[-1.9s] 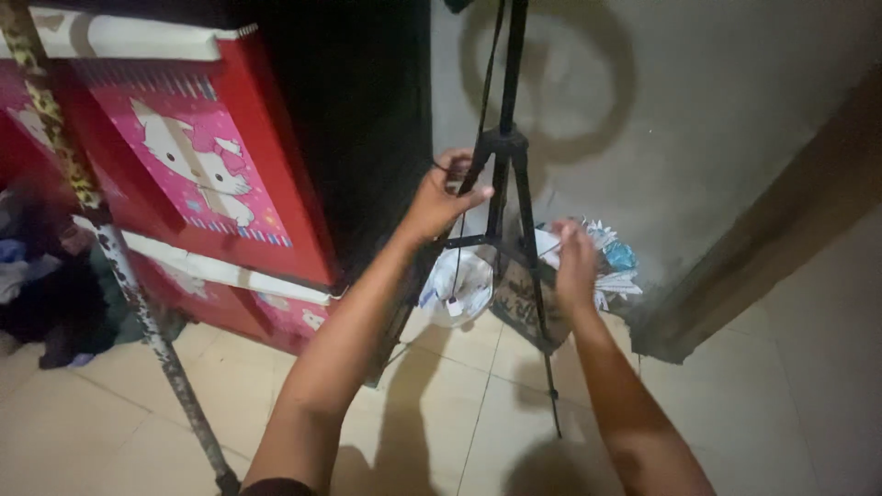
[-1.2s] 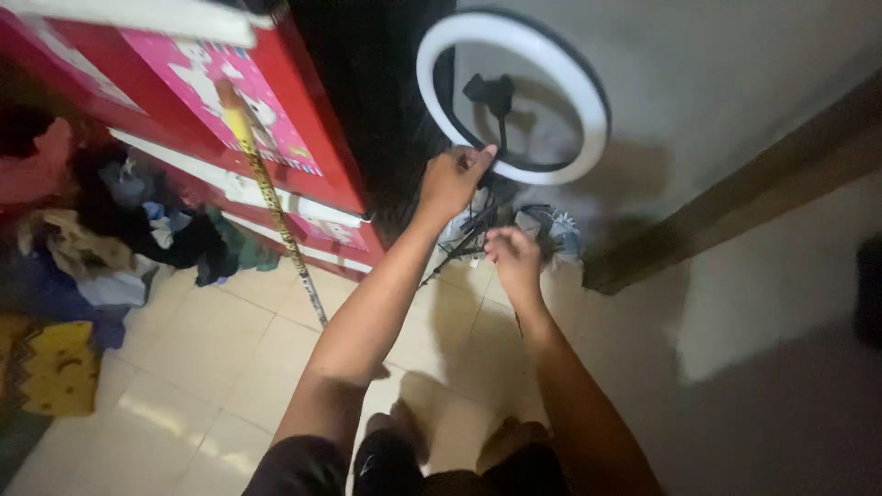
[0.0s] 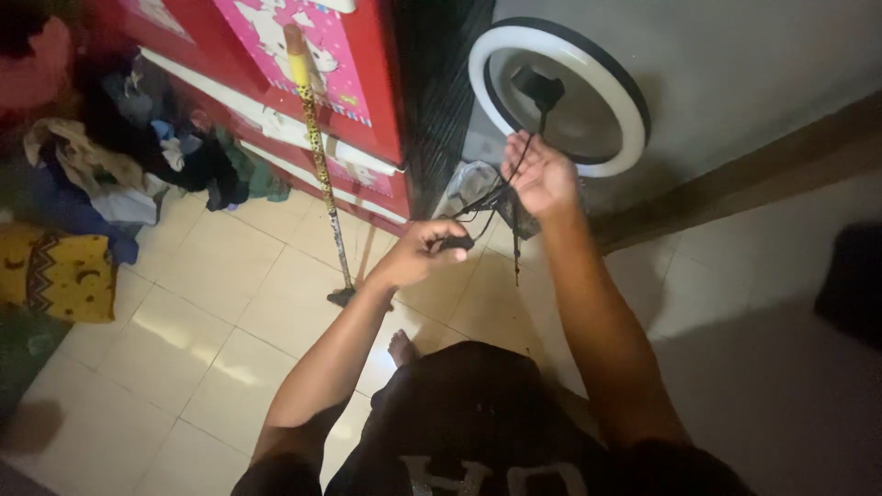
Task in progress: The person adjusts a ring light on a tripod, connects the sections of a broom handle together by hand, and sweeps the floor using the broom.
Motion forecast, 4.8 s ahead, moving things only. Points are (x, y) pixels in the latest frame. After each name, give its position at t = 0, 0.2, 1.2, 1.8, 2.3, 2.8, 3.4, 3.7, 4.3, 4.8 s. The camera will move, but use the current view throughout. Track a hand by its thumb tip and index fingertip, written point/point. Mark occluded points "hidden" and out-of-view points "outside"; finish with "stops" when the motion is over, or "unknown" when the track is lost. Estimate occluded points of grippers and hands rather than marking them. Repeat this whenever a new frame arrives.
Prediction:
ring light on black tripod: (542, 131) (542, 131) (542, 131) (542, 131) (542, 131) (542, 131) (542, 131) (534, 158) (527, 176) (527, 171)
white power adapter with black cable: (475, 227) (475, 228) (486, 210) (506, 180) (506, 184) (493, 211) (499, 194) (499, 190) (493, 208) (539, 173)
left hand: (465, 255)/(463, 243) (465, 251)/(467, 239) (501, 162)/(507, 160) (494, 229)/(495, 231) (496, 185)/(497, 194) (525, 164)/(516, 170) (516, 149)/(515, 150) (518, 143)/(521, 143) (521, 183)/(530, 184) (520, 171)/(519, 178)
right hand: (541, 139)/(521, 136) (544, 126)/(536, 115) (533, 171)/(517, 160) (546, 138)/(540, 135) (532, 201)/(526, 195) (507, 226)/(508, 228) (535, 212)/(531, 208) (554, 177)/(552, 170) (538, 173)/(535, 168) (595, 183)/(594, 175)

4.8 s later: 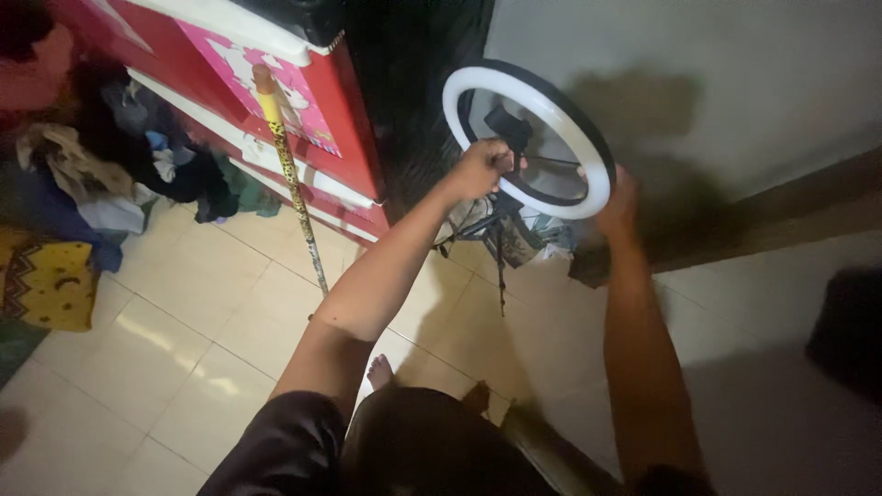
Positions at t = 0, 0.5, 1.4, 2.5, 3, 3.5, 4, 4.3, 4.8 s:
ring light on black tripod: (517, 163) (522, 144) (525, 150) (474, 76) stops
white power adapter with black cable: (531, 165) (640, 229) (517, 144) (418, 294) (331, 338) (102, 276) (256, 183) (307, 171) (369, 154)
left hand: (511, 162)/(509, 169) (455, 160)/(458, 140) (514, 157)/(506, 131) (412, 291)/(412, 283) (297, 336)/(321, 316) (11, 286)/(38, 236) (207, 176)/(241, 143) (283, 161)/(307, 158) (387, 155)/(370, 146)
right hand: (586, 177)/(586, 170) (658, 162)/(659, 170) (560, 85)/(546, 82) (562, 257)/(560, 254) (406, 242)/(413, 229) (385, 254)/(385, 241) (316, 254)/(314, 252) (401, 221)/(398, 216) (405, 245)/(401, 233)

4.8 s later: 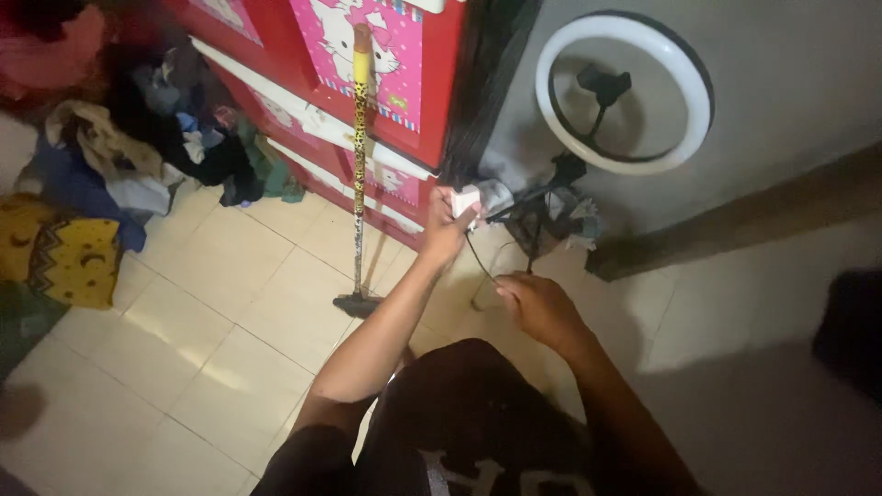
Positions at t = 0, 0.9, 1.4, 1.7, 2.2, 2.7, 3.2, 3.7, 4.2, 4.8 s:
white power adapter with black cable: (464, 205) (509, 253) (483, 233) (513, 260) (507, 241) (504, 262) (513, 295) (510, 312) (492, 248) (490, 271)
left hand: (476, 205)/(459, 195) (502, 264)/(507, 243) (484, 240)/(482, 218) (508, 269)/(518, 247) (504, 249)/(505, 228) (499, 271)/(506, 248) (501, 295)/(517, 277) (502, 304)/(513, 290) (488, 260)/(488, 237) (486, 277)/(482, 256)
right hand: (501, 292)/(495, 281) (511, 242)/(505, 234) (514, 283)/(509, 274) (558, 257)/(557, 247) (493, 279)/(486, 272) (538, 285)/(535, 276) (532, 273)/(530, 266) (549, 257)/(555, 249) (484, 302)/(483, 278) (523, 310)/(513, 299)

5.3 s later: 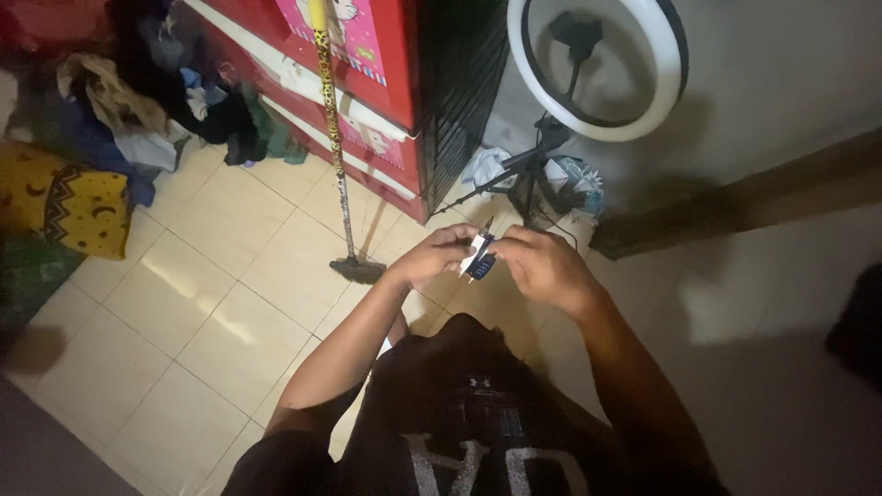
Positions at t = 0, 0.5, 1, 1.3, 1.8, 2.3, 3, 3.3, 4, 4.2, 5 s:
white power adapter with black cable: (477, 255) (464, 265) (464, 222) (448, 201) (451, 209) (442, 201) (461, 262) (471, 226) (468, 167) (464, 173) (463, 228)
left hand: (469, 254)/(481, 239) (477, 275)/(481, 266) (436, 219)/(473, 198) (440, 201)/(447, 186) (436, 210)/(443, 194) (441, 212)/(433, 188) (452, 263)/(467, 247) (455, 230)/(469, 212) (471, 176)/(454, 158) (470, 177)/(456, 162) (459, 223)/(454, 222)
right hand: (507, 257)/(492, 249) (521, 254)/(511, 240) (503, 211)/(501, 200) (466, 245)/(462, 234) (465, 248)/(464, 241) (469, 260)/(459, 242) (492, 226)/(484, 218) (479, 221)/(473, 213) (489, 217)/(485, 198) (498, 214)/(485, 200) (489, 239)/(485, 232)

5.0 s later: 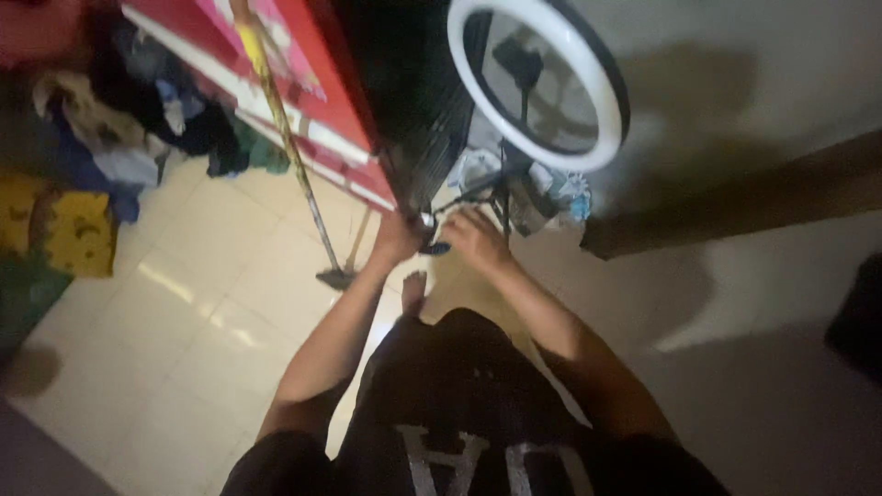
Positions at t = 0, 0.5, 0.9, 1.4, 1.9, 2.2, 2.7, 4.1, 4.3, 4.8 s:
white power adapter with black cable: (426, 225) (413, 228) (422, 231) (492, 216) (538, 158) (554, 164) (544, 169) (560, 140) (558, 141) (569, 141)
left hand: (422, 219)/(418, 217) (410, 230)/(417, 216) (416, 227)/(429, 214) (475, 212)/(493, 192) (531, 175)/(532, 145) (547, 179)/(549, 148) (541, 192)/(530, 170) (572, 146)/(556, 134) (571, 148)/(553, 137) (581, 151)/(567, 122)
right hand: (449, 237)/(446, 229) (435, 234)/(424, 222) (474, 201)/(464, 193) (497, 201)/(496, 192) (535, 214)/(538, 198) (552, 220)/(555, 204) (557, 218)/(559, 199) (565, 212)/(567, 197) (567, 208)/(566, 194) (561, 212)/(562, 200)

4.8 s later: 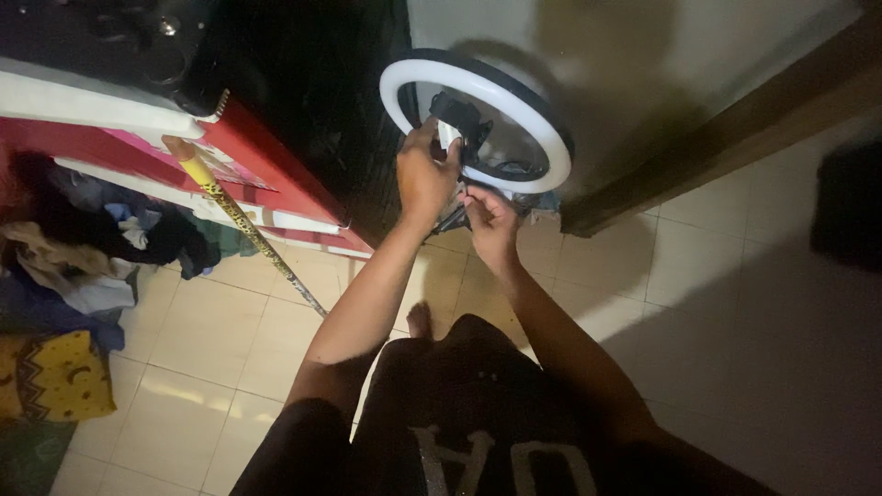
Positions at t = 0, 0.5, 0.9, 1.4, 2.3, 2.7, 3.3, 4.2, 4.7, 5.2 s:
ring light on black tripod: (471, 152) (471, 152) (474, 164) (472, 173) (453, 170) stops
white power adapter with black cable: (448, 135) (456, 150) (463, 160) (489, 169) (486, 219) (457, 228) (459, 220) (479, 225) (449, 232) (446, 219)
left hand: (456, 144)/(435, 120) (463, 150)/(452, 138) (462, 158)/(454, 152) (461, 163)/(454, 165) (424, 192)/(415, 181) (421, 198)/(415, 183) (428, 211)/(422, 181) (434, 222)/(429, 185) (433, 224)/(429, 189) (440, 224)/(428, 201)
right hand: (470, 202)/(467, 191) (537, 212)/(535, 205) (505, 139)/(496, 140) (497, 136)/(488, 137) (512, 191)/(498, 185) (475, 227)/(474, 217) (474, 226)/(487, 216) (500, 220)/(508, 204) (462, 235)/(462, 222) (457, 229)/(462, 213)

